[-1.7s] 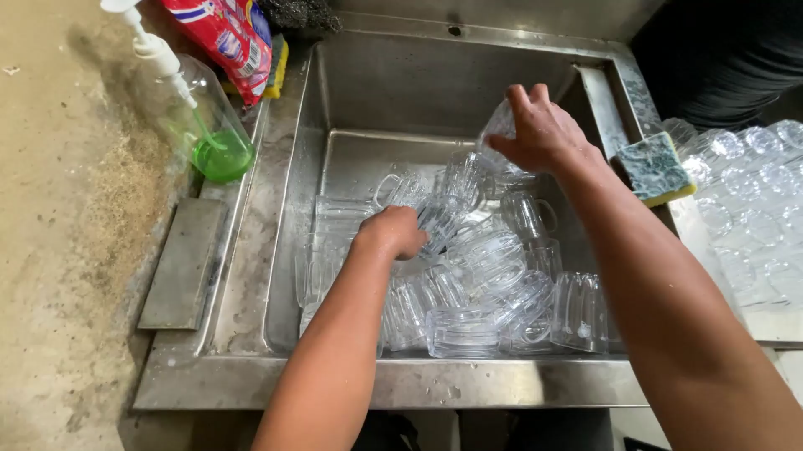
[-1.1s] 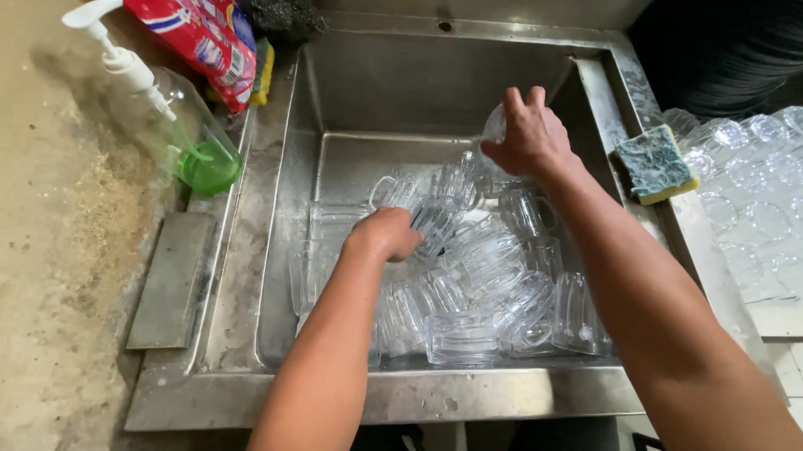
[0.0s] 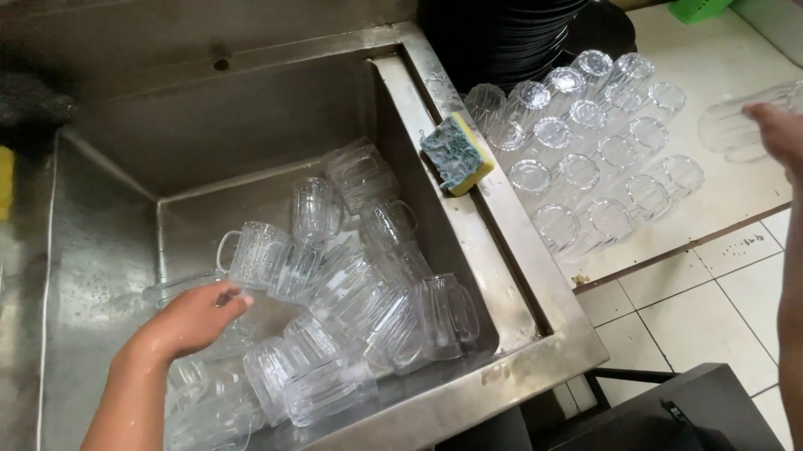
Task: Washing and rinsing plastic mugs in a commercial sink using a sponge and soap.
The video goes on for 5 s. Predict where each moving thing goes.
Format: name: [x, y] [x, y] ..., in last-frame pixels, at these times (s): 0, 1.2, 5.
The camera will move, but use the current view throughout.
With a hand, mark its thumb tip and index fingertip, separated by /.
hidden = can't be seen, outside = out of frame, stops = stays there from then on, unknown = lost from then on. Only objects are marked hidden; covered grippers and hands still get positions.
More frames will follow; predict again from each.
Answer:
left hand: [249, 297]/[246, 301] [242, 304]/[231, 300] [266, 245]/[257, 238]
right hand: [743, 103]/[765, 111] [564, 160]/[590, 140] unknown

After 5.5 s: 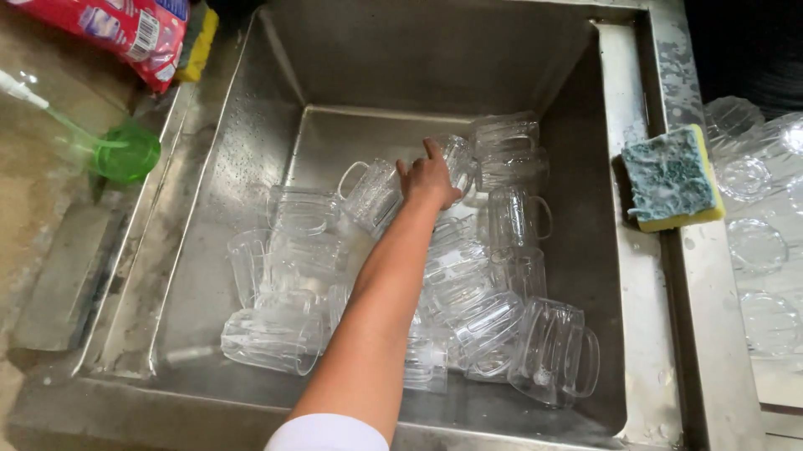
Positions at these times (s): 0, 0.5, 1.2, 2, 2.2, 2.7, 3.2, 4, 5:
clear ribbed plastic mug with handle: [454, 164] [417, 122] [339, 156] [359, 185] [348, 181] [368, 182] [378, 178] [366, 173] [380, 173]
yellow and green soapy sponge: [671, 178] [671, 178] [609, 156] [431, 151] [413, 153] [402, 149] [444, 147] [413, 158] [446, 149]
left hand: [461, 190]/[425, 144] [436, 137]/[399, 119] [359, 167]/[331, 154] [345, 129]/[363, 151] [310, 116]/[361, 138] [341, 130]/[385, 132] [335, 138]/[371, 138] [341, 128]/[391, 133] [335, 140]/[370, 140]

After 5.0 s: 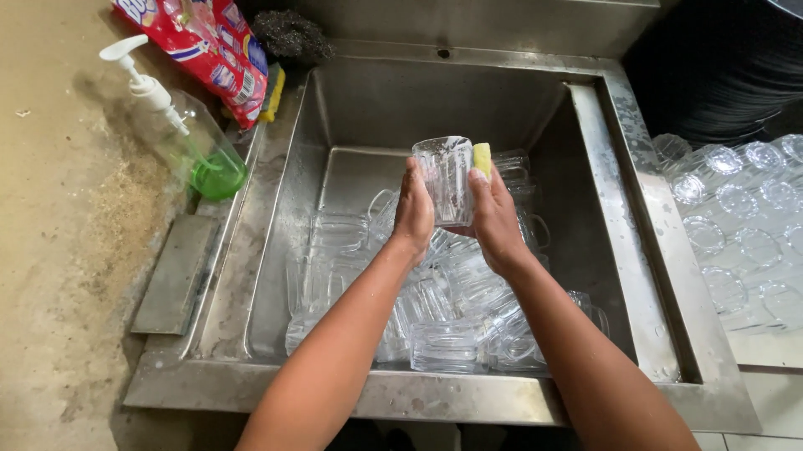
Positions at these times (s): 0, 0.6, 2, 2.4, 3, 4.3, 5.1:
clear ribbed plastic mug with handle: [444, 182] [444, 170] [436, 192] [420, 179] [433, 191] [429, 195] [437, 202]
yellow and green soapy sponge: [482, 168] [473, 157] [450, 172] [443, 184] [442, 182] [451, 201] [476, 180]
left hand: [413, 158]/[422, 163] [428, 140]/[436, 167] [428, 151]/[437, 154] [403, 152]/[431, 155] [426, 155]/[426, 153] [430, 146]/[430, 173] [445, 156]/[420, 169]
right hand: [476, 170]/[482, 148] [472, 187]/[468, 142] [450, 197]/[440, 162] [438, 211]/[428, 171] [442, 198]/[433, 158] [450, 223]/[442, 199] [468, 199]/[468, 170]

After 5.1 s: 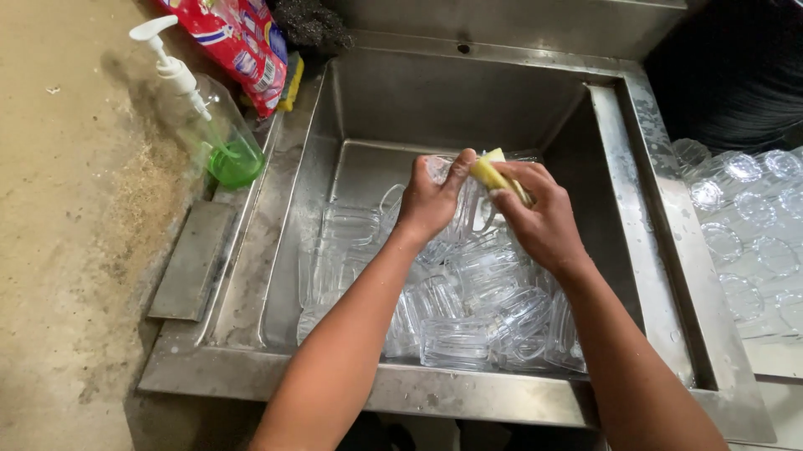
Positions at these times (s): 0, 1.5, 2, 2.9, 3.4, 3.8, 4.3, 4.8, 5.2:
clear ribbed plastic mug with handle: [457, 198] [446, 183] [458, 193] [456, 182] [458, 190] [465, 185] [455, 185] [459, 189] [407, 163]
yellow and green soapy sponge: [498, 177] [492, 181] [489, 168] [469, 174] [483, 156] [495, 166] [470, 175] [483, 166] [461, 180]
left hand: [469, 151]/[439, 164] [468, 129]/[439, 158] [463, 135]/[447, 159] [435, 135]/[437, 145] [444, 141]/[445, 151] [448, 133]/[432, 157] [446, 133]/[443, 146] [449, 128]/[443, 150] [385, 126]/[414, 145]
right hand: [489, 196]/[490, 166] [472, 194]/[475, 168] [484, 185]/[494, 149] [467, 204]/[471, 166] [477, 186]/[479, 150] [488, 184]/[493, 154] [466, 198]/[468, 158] [480, 190]/[479, 158] [456, 208]/[447, 182]

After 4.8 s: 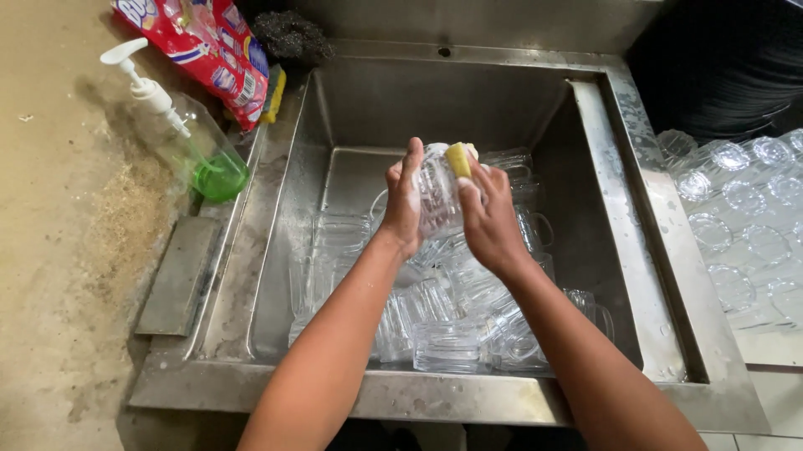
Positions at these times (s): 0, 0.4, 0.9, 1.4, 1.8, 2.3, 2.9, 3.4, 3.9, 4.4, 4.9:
clear ribbed plastic mug with handle: [438, 190] [387, 167] [408, 172] [407, 172] [417, 173] [438, 180] [447, 186] [444, 186] [450, 198] [444, 211] [422, 208]
yellow and green soapy sponge: [462, 167] [440, 182] [430, 193] [462, 179] [468, 175] [478, 168] [451, 171] [475, 163] [499, 151] [472, 199] [439, 202]
left hand: [421, 132]/[422, 152] [361, 132]/[395, 149] [391, 137]/[397, 175] [384, 131]/[385, 176] [416, 136]/[391, 146] [427, 138]/[429, 162] [425, 147]/[435, 186] [419, 155]/[428, 183] [444, 158]/[433, 195] [449, 172]/[422, 202] [417, 170]/[395, 196]
right hand: [460, 191]/[458, 158] [436, 209]/[425, 184] [434, 210]/[421, 193] [457, 205]/[447, 189] [462, 191]/[464, 165] [468, 176]/[476, 153] [451, 198]/[448, 162] [458, 181]/[466, 148] [490, 171]/[500, 150] [488, 193]/[493, 178] [477, 235]/[445, 220]

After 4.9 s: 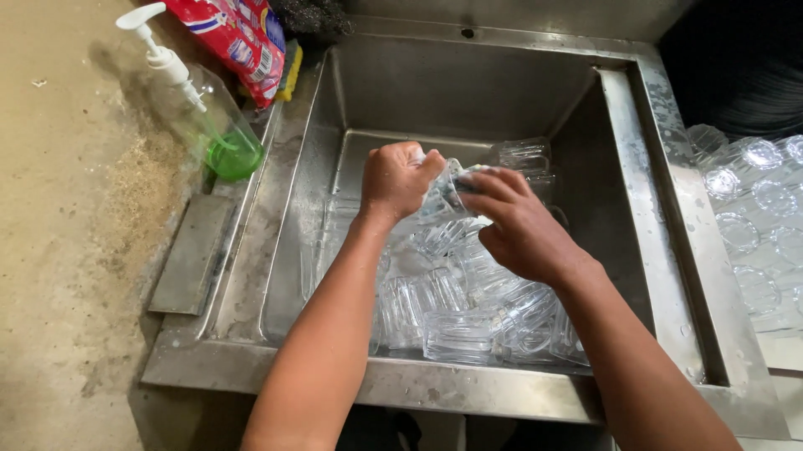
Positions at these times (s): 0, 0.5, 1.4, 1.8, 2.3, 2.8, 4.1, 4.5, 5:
clear ribbed plastic mug with handle: [439, 194] [450, 212] [460, 201] [471, 180] [465, 172] [472, 173] [478, 177] [479, 178] [480, 167]
yellow and green soapy sponge: [458, 189] [454, 224] [456, 216] [470, 198] [462, 189] [461, 185] [473, 175] [468, 179] [480, 179]
left hand: [436, 155]/[412, 181] [474, 182]/[440, 194] [464, 167]/[433, 185] [458, 143]/[447, 164] [467, 136]/[450, 133] [470, 138]/[459, 144] [461, 128]/[459, 127] [479, 136]/[465, 137] [487, 134]/[470, 140]
right hand: [495, 225]/[463, 208] [444, 262]/[438, 230] [451, 236]/[449, 220] [458, 218]/[463, 199] [464, 212]/[455, 182] [449, 217]/[444, 198] [490, 213]/[463, 176] [472, 195]/[462, 174] [476, 193]/[476, 175]

